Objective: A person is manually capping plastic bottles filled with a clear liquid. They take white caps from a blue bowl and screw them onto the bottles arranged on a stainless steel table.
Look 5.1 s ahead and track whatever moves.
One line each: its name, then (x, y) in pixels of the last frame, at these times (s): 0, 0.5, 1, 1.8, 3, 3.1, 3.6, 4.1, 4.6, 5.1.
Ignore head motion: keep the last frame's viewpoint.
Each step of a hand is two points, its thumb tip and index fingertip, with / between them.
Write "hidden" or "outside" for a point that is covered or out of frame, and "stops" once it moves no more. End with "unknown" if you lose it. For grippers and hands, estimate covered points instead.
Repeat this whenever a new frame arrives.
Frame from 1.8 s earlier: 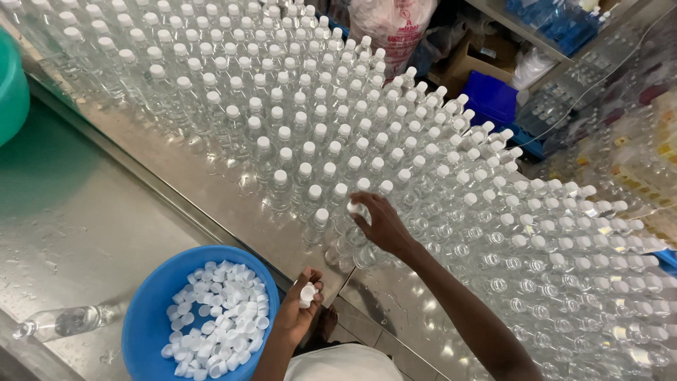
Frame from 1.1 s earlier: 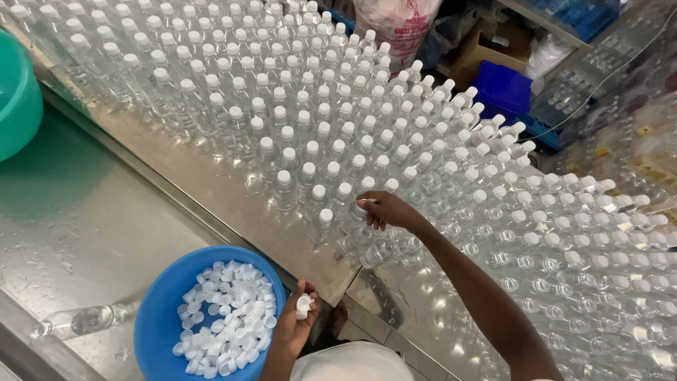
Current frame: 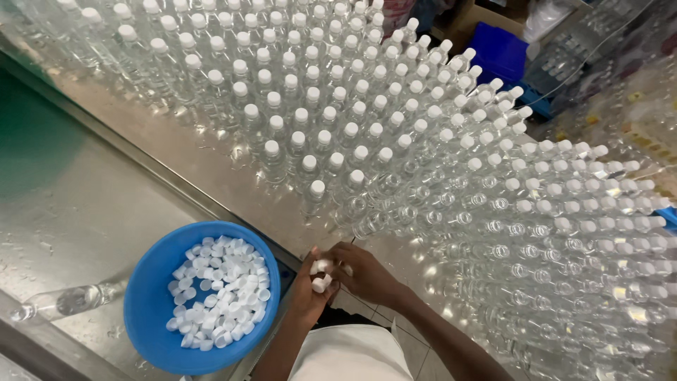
white bottle cap: hidden hidden hidden hidden hidden hidden hidden (376, 221) (393, 173) (389, 176)
handful of white caps: (320, 279) (340, 274) (364, 233) (354, 238) (342, 214) (340, 216) (340, 226) (353, 257) hidden hidden
left hand: (316, 248)/(325, 256) (347, 248)/(348, 247) (380, 219)/(376, 212) (364, 219)/(375, 230) (357, 199)/(358, 200) (358, 200)/(358, 200) (341, 196)/(347, 199) (354, 217)/(367, 216) (385, 175)/(384, 171) (388, 180)/(385, 175)
right hand: (328, 267)/(318, 256) (390, 213)/(385, 212) (387, 215)/(379, 212) (389, 222)/(395, 211) (361, 202)/(356, 193) (362, 205)/(356, 193) (361, 207)/(362, 196) (376, 229)/(375, 215) (394, 185)/(396, 170) (397, 174)/(389, 176)

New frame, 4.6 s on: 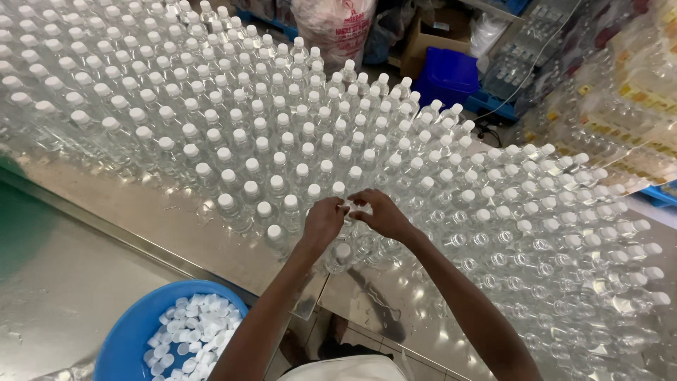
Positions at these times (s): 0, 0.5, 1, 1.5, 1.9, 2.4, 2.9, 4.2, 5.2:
left hand: (343, 207)/(344, 203) (347, 212)/(344, 207) (346, 205)/(339, 199) (331, 191)/(357, 201) (347, 193)/(350, 188) (365, 195)/(359, 192) (363, 196)/(357, 192) (197, 327)/(213, 316) outside/(151, 377)
right hand: (349, 216)/(351, 202) (353, 205)/(347, 208) (357, 208)/(350, 206) (349, 236)/(346, 221) (361, 196)/(363, 186) (367, 195)/(365, 192) (369, 197)/(367, 194) (378, 178)/(378, 168) (378, 179)/(377, 177)

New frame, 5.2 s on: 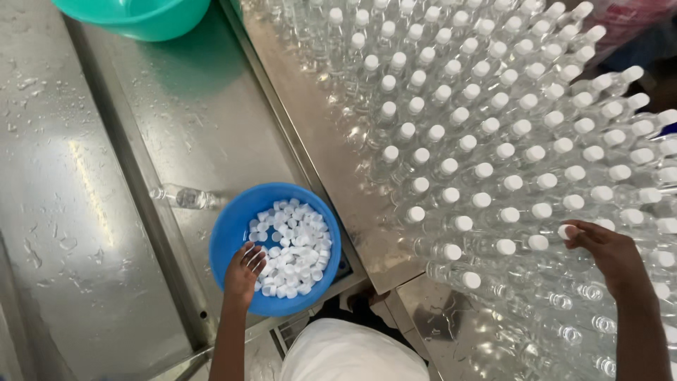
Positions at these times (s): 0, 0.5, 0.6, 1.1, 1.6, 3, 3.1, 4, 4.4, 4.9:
white bottle cap: hidden hidden hidden hidden hidden (593, 252) (594, 253) (605, 261) stops
handful of white caps: hidden hidden hidden (314, 231) (284, 256) (313, 256) (315, 256) (431, 326) (406, 303) (365, 284)
left hand: (242, 250)/(251, 244) (326, 238)/(317, 216) (329, 236)/(317, 212) (322, 237)/(313, 218) (286, 230)/(284, 233) unknown
right hand: (568, 233)/(564, 228) (569, 228)/(584, 225) (589, 234)/(593, 229) (588, 287)/(587, 275) (313, 275)/(315, 252) (599, 254)/(590, 245) (602, 255)/(592, 246) (451, 305)/(441, 292) (584, 267)/(577, 255) (571, 261)/(563, 260)

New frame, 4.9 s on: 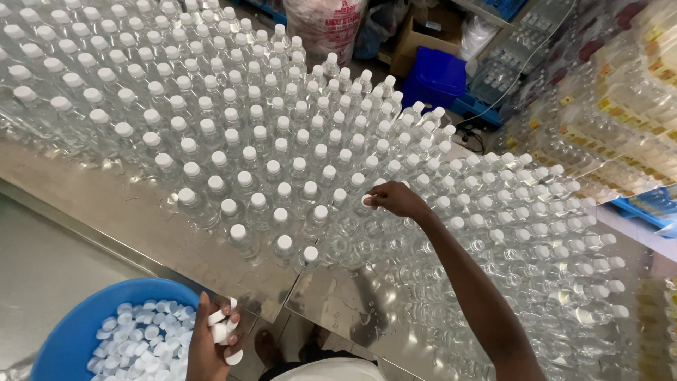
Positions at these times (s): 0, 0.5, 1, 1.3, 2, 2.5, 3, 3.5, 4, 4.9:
white bottle cap: hidden hidden hidden (338, 252) (352, 221) (352, 221) (352, 219) (350, 224) stops
white bottle cap: hidden hidden hidden hidden hidden hidden (292, 301) (320, 297) (339, 243) (339, 246)
handful of white caps: (223, 329) (237, 318) (301, 321) (306, 329) (266, 328) (277, 317) (284, 334) (311, 333) (310, 319) (325, 306)
left hand: (204, 294)/(226, 315) (221, 285)/(240, 303) (287, 280)/(314, 297) (298, 286)/(315, 309) (263, 293)/(272, 307) (281, 287)/(293, 288) (284, 302)/(307, 296) (308, 290)/(328, 310) (314, 285)/(333, 282) (315, 265)/(337, 263)
right hand: (365, 199)/(366, 201) (364, 202)/(365, 200) (306, 307)/(297, 294) (345, 255)/(337, 246) (348, 219)/(347, 220) (350, 221)/(349, 220) (349, 221)/(349, 217) (324, 303)/(318, 290) (340, 252)/(335, 237) (342, 248)/(341, 236)

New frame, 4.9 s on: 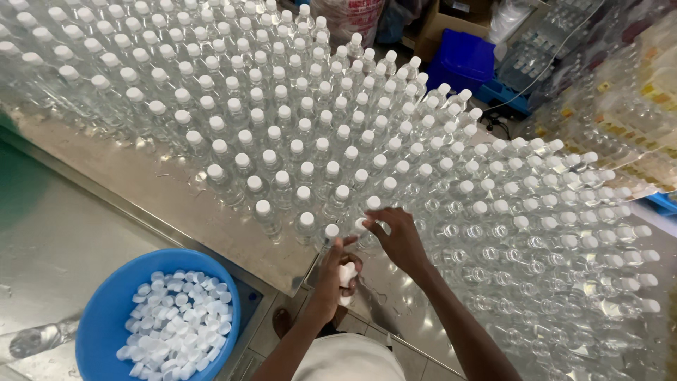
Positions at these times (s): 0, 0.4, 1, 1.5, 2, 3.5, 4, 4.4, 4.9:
white bottle cap: hidden (368, 270) (389, 223) (386, 226) stops
handful of white caps: (347, 278) (360, 294) (375, 270) (385, 254) (381, 261) hidden hidden hidden hidden
left hand: (339, 239)/(359, 239) (350, 244)/(376, 271) (383, 227)/(379, 218) (381, 229)/(380, 219) (377, 228)/(377, 222) (392, 202)/(397, 201) (396, 201)/(395, 200) (399, 216)/(398, 205) (394, 216)/(393, 211)
right hand: (365, 224)/(364, 213) (367, 278)/(361, 260) (390, 232)/(386, 216) (390, 224)/(385, 221) (399, 234)/(403, 224) (403, 210)/(407, 196) (407, 201)/(400, 197) (399, 202)/(394, 201) (398, 205)/(397, 203)

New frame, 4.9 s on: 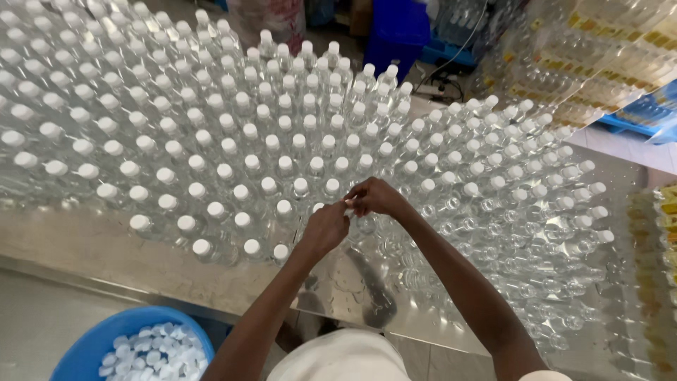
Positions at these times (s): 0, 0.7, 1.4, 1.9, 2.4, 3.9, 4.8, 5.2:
white bottle cap: hidden (351, 234) (358, 186) (356, 182) (358, 182) hidden hidden hidden
white bottle cap: hidden hidden hidden hidden hidden hidden (393, 180) (382, 195)
left hand: (347, 217)/(346, 211) (342, 216)/(369, 222) (355, 205)/(354, 188) (349, 203)/(357, 193) (349, 193)/(354, 187) (381, 181)/(385, 172) (371, 146)/(382, 144) (357, 165)/(355, 154)
right hand: (347, 206)/(346, 202) (348, 253)/(348, 226) (350, 195)/(354, 178) (357, 181)/(355, 184) (359, 179)/(358, 177) (390, 169)/(386, 174) (390, 182)/(389, 167) (381, 200)/(383, 175)

